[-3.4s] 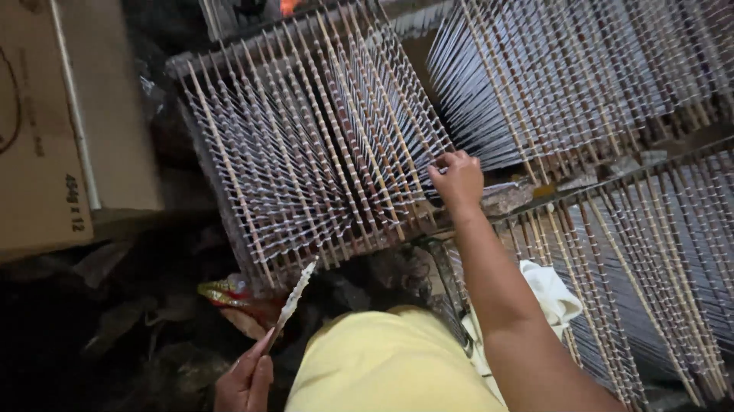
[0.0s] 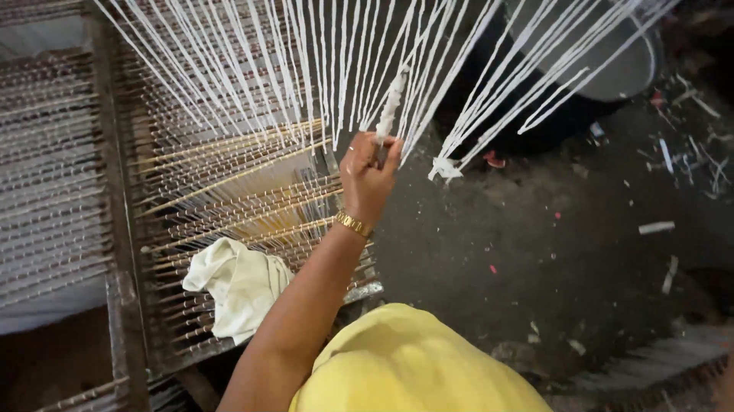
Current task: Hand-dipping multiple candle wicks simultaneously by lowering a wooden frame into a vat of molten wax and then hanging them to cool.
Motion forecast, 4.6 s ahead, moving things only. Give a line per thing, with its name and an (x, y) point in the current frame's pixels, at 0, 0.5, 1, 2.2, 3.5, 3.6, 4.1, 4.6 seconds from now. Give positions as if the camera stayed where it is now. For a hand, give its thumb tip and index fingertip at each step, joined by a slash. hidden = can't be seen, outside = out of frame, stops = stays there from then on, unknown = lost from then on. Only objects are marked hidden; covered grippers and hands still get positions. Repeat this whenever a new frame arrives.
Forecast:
wax-coated wooden stick: (390, 111) (350, 186) (493, 200) (613, 25) (457, 110) (460, 109) (455, 127) (467, 123)
bunch of wooden rods with hanging wicks: hidden hidden (653, 42) (632, 119) outside outside (588, 16) (567, 31)
left hand: (402, 144)/(394, 146) (388, 172)/(375, 151) (485, 199)/(498, 177) (562, 72)/(576, 53) (462, 124)/(459, 131) (467, 126)/(466, 127) (463, 143)/(468, 155) (475, 133)/(469, 137)

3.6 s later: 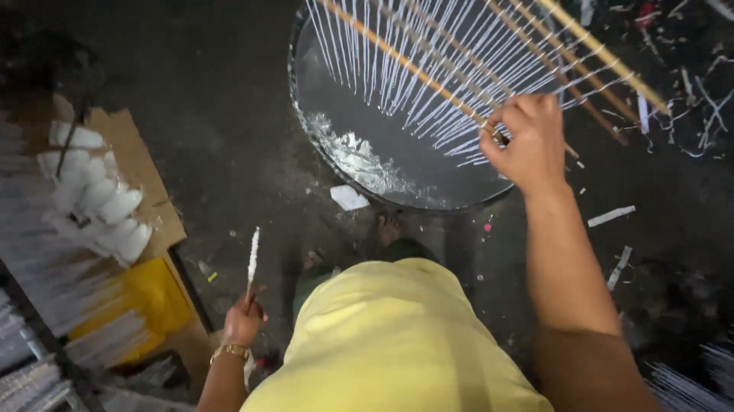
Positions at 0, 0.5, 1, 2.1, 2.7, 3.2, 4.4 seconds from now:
wax-coated wooden stick: (251, 267) (254, 287) (263, 286) (363, 116) (362, 109) (480, 180) (392, 211)
bunch of wooden rods with hanging wicks: (424, 66) (411, 87) (400, 90) (440, 50) (433, 56) (470, 23) (448, 32)
left hand: (252, 308)/(266, 289) (258, 324)/(269, 334) (262, 319)/(270, 305) (321, 180)/(322, 155) (326, 178)/(324, 149) (417, 217)/(426, 192) (351, 244)/(361, 233)
right hand: (491, 127)/(492, 128) (461, 142)/(464, 138) (450, 146)/(453, 142) (536, 122)/(540, 116) (541, 130)/(544, 123) (567, 94)/(580, 86) (508, 101)/(521, 96)

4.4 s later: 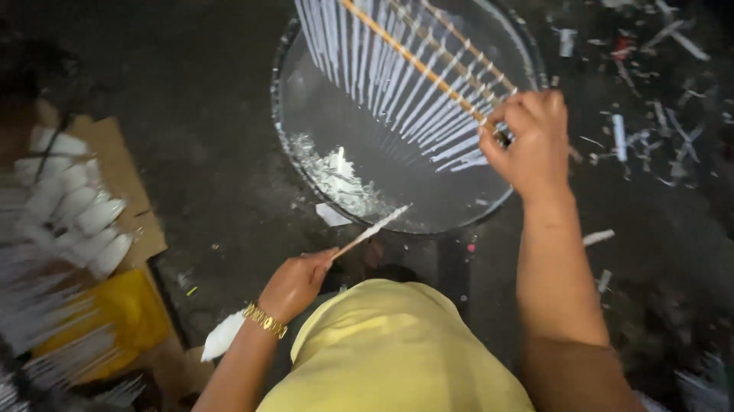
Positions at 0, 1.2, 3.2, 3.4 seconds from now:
wax-coated wooden stick: (369, 231) (309, 264) outside outside
bunch of wooden rods with hanging wicks: (424, 63) (389, 100) hidden (373, 59)
left hand: (327, 263)/(338, 252) (268, 311)/(280, 293) outside outside
right hand: (481, 130)/(493, 126) (437, 155)/(441, 151) unknown

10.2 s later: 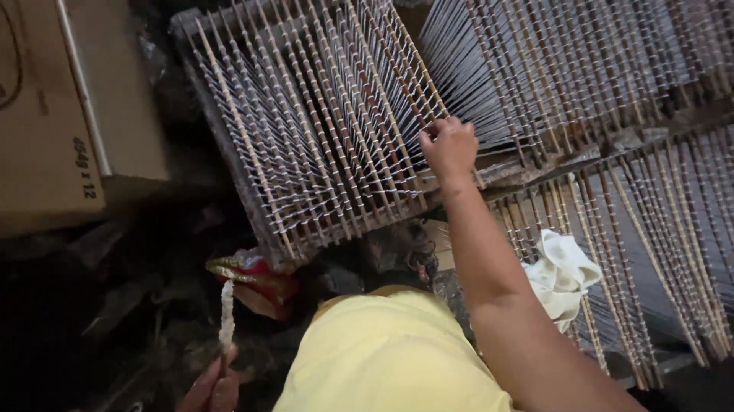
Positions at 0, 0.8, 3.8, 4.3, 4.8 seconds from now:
wax-coated wooden stick: (226, 324) (312, 239) outside outside outside
left hand: (218, 363)/(239, 347) (267, 331)/(296, 293) outside outside outside

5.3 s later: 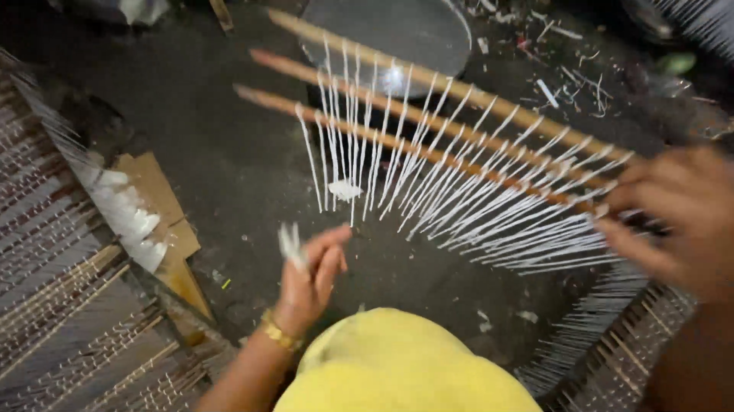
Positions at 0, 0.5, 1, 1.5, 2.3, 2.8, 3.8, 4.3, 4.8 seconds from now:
wax-coated wooden stick: (292, 248) (484, 208) (481, 166) (498, 171) (370, 187) (388, 146) (378, 211) outside outside
bunch of wooden rods with hanging wicks: (447, 135) (441, 214) (439, 225) (442, 226) (452, 110) (482, 44) (513, 17) (452, 30) outside
left hand: (337, 254)/(351, 237) (396, 250)/(427, 219) (399, 217)/(417, 187) (411, 215)/(426, 183) (388, 211)/(394, 205) (405, 156)/(387, 150) (384, 216)/(382, 213) (324, 41)/(336, 0) outside
right hand: (601, 230)/(613, 210) (529, 273)/(535, 267) (524, 281)/(529, 273) (525, 282)/(529, 272) (593, 200)/(601, 179) (655, 129)/(669, 103) (672, 102)/(692, 79) (569, 77)/(574, 65) outside

